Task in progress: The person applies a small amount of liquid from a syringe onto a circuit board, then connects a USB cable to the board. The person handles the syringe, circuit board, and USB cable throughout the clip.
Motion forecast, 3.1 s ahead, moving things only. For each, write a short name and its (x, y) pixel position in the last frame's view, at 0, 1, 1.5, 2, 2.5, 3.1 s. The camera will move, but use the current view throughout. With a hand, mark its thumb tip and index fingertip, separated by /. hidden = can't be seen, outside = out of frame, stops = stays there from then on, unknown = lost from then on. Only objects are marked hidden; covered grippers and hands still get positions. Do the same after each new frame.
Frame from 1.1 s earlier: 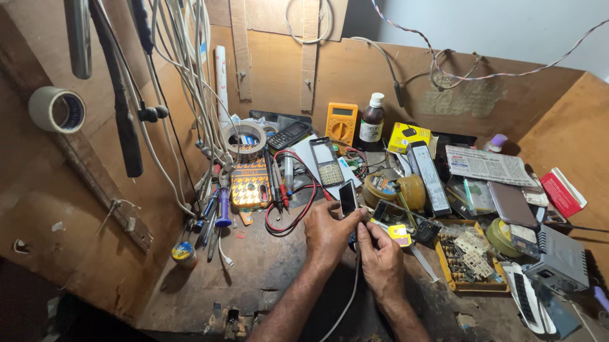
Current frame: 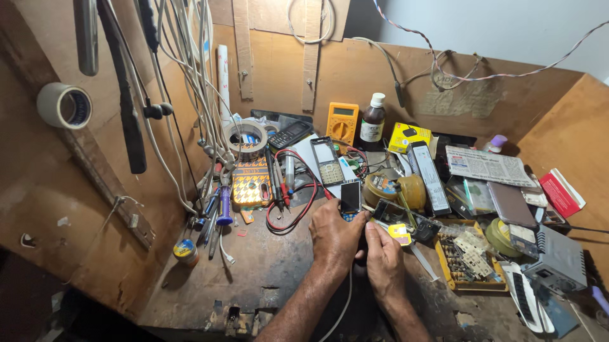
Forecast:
phone circuit board with screen: (351, 211) (332, 222) stops
white USB cable: (348, 298) (331, 290) stops
red and black multimeter probes: (279, 187) (279, 187) (279, 187) (268, 167) (270, 165) (259, 161)
left hand: (367, 212)/(344, 212) (324, 195)/(336, 208) (325, 186)/(322, 209) (279, 181)/(277, 180) (285, 181)/(277, 176) (277, 172)/(269, 170)
right hand: (370, 224)/(356, 224) (361, 222)/(354, 219) (356, 223)/(349, 219) (352, 224)/(348, 215) (353, 221)/(352, 212) (355, 222)/(353, 213)

